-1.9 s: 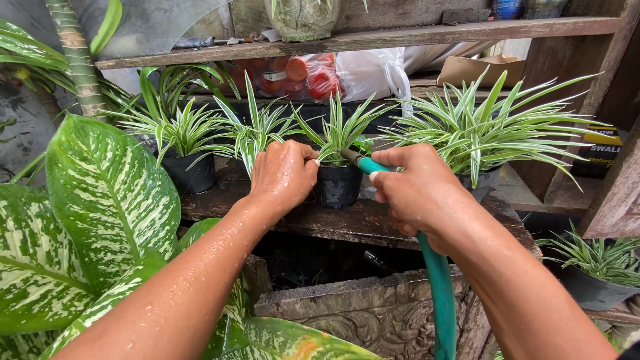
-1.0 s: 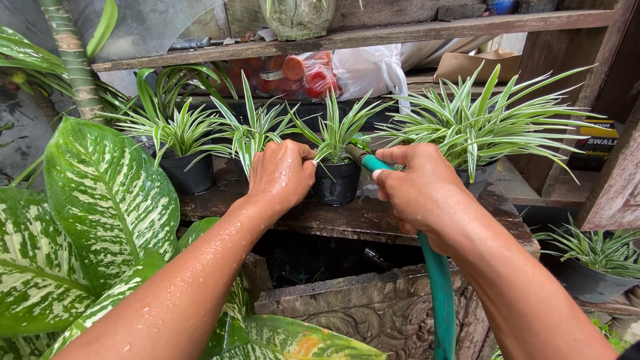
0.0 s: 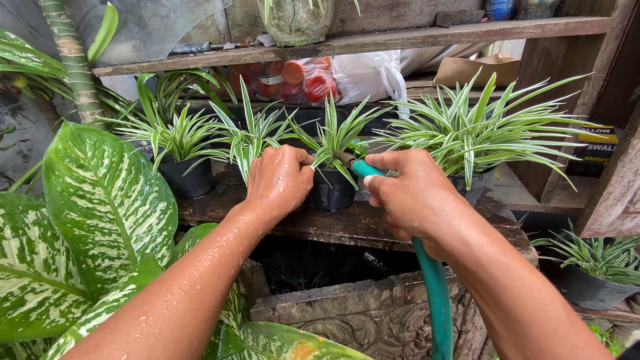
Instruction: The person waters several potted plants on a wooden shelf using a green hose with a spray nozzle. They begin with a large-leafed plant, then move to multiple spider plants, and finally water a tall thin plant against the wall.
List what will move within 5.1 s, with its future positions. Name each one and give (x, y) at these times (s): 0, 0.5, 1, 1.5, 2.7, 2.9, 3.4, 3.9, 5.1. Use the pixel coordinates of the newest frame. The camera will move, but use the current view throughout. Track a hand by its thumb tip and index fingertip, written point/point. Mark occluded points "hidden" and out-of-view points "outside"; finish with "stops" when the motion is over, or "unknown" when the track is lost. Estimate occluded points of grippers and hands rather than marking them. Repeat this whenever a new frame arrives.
green garden hose with nozzle: (428, 260) (429, 258) (427, 261) (428, 266) (444, 270) (440, 264) (450, 262) (395, 245) (340, 252)
left hand: (304, 169)/(314, 166) (305, 169)/(314, 165) (304, 169)/(313, 165) (304, 167)/(314, 165) (304, 172)/(314, 166) (298, 176)/(308, 173) (304, 176)/(308, 166) (238, 156)/(248, 138) (256, 181)/(252, 169)
right hand: (371, 186)/(367, 166) (377, 185)/(373, 166) (375, 185)/(371, 167) (373, 188)/(372, 169) (381, 195)/(376, 176) (388, 191)/(381, 167) (388, 183)/(382, 159) (346, 160)/(337, 130) (298, 179)/(293, 160)

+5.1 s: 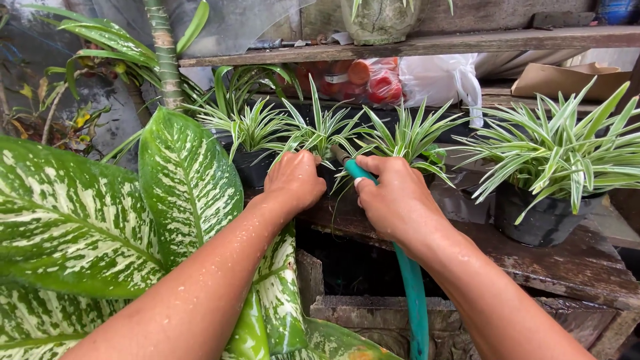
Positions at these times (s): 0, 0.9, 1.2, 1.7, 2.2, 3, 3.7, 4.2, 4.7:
green garden hose with nozzle: (406, 261) (412, 254) (411, 248) (411, 249) (412, 248) (411, 253) (407, 262) (405, 267) (404, 273)
left hand: (320, 179)/(314, 166) (313, 184)/(314, 176) (313, 186)/(314, 176) (314, 185)/(308, 174) (314, 184)/(311, 178) (324, 205)/(315, 155) (320, 196)/(313, 158) (318, 194)/(312, 156) (318, 190)/(313, 159)

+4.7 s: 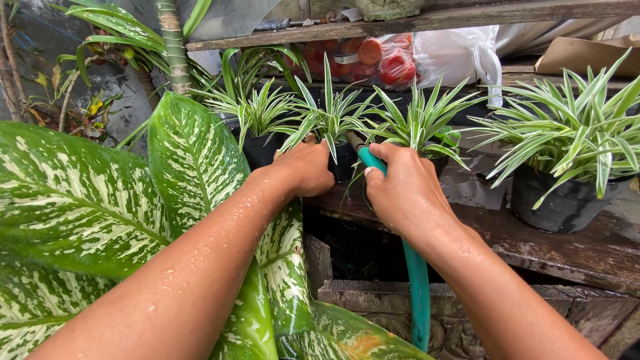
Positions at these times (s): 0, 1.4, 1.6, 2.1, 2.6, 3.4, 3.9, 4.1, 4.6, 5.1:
green garden hose with nozzle: (414, 258) (393, 245) (386, 249) (382, 254) (375, 270) (330, 295) (314, 328) (311, 338) outside outside
left hand: (327, 174)/(322, 143) (300, 131)/(313, 130) (289, 132)/(301, 134) (263, 126)/(280, 124) (288, 143)/(297, 137) (256, 181)/(262, 177) (229, 207)/(236, 206) (228, 227)/(228, 228) (238, 247)/(229, 236) (209, 278)/(207, 274)
right hand: (375, 170)/(372, 149) (363, 153)/(364, 132) (353, 156)/(357, 136) (347, 161)/(355, 139) (337, 173)/(343, 151) (283, 204)/(288, 179) (255, 232)/(257, 205) (246, 214)/(250, 177) (235, 240)/(238, 201) (232, 304)/(236, 259)

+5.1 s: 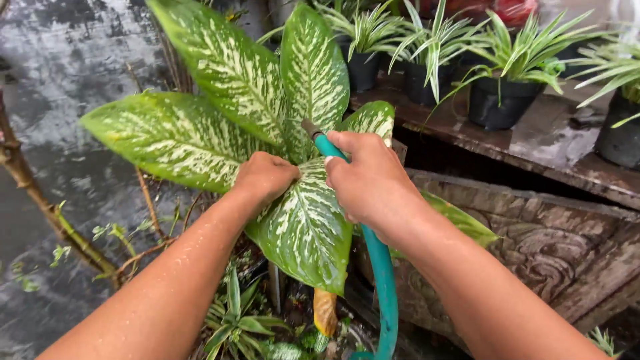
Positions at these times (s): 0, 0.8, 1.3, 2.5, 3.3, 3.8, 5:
green garden hose with nozzle: (375, 245) (282, 313) outside (64, 328) outside outside (76, 299)
left hand: (298, 168)/(293, 168) (238, 206)/(231, 193) (141, 211)/(152, 201) (98, 164)/(100, 164) (76, 176)/(95, 180) (127, 185)/(141, 191) (186, 193)/(191, 196)
right hand: (334, 164)/(333, 143) (236, 220)/(246, 186) (88, 261)/(119, 204) (22, 255)/(64, 208) outside outside/(55, 229) (97, 211)/(129, 205)

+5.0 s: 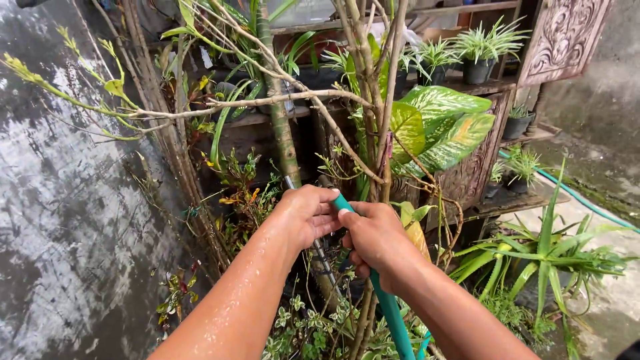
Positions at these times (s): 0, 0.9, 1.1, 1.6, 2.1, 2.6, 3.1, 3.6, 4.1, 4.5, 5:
green garden hose with nozzle: (383, 294) (367, 305) (367, 319) (370, 314) (377, 314) (375, 294) (376, 305) (373, 306) (371, 308) (379, 322) (387, 317)
left hand: (336, 194)/(335, 197) (291, 196)/(298, 198) (283, 201)/(287, 199) (269, 205)/(274, 204) (271, 205)/(276, 204) (278, 203)/(282, 207) (278, 205)/(282, 209) (276, 201)/(279, 206) (272, 207)/(271, 206) (268, 208)/(271, 206) (270, 207)/(275, 210)
right hand: (346, 213)/(333, 213) (319, 231)/(310, 219) (312, 231)/(299, 222) (312, 227)/(307, 215) (319, 228)/(312, 219) (321, 221)/(322, 214) (320, 224)/(323, 214) (313, 237)/(313, 225) (310, 242)/(300, 226) (318, 233)/(307, 221) (318, 244)/(314, 229)

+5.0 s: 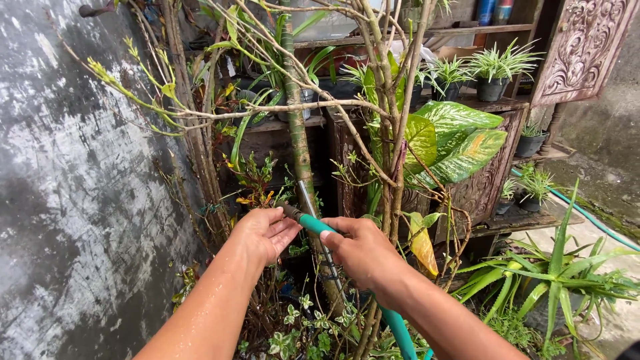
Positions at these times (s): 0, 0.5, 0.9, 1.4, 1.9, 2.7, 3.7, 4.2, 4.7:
green garden hose with nozzle: (389, 315) (390, 316) (390, 323) (392, 327) (385, 333) (381, 328) (382, 329) (383, 334) (381, 337)
left hand: (282, 208)/(285, 212) (284, 211)/(287, 216) (289, 216)/(291, 221) (292, 221)/(295, 226) (288, 234)/(291, 238) (283, 224)/(287, 228) (287, 226)/(290, 225) (284, 229)/(287, 228) (282, 229)/(283, 229)
right hand: (327, 242)/(323, 229) (331, 245)/(326, 233) (330, 247)/(325, 234) (330, 251)/(325, 239) (324, 257)/(324, 247) (322, 253)/(317, 241) (320, 252)/(311, 244) (321, 250)/(314, 242) (316, 255)/(308, 249)

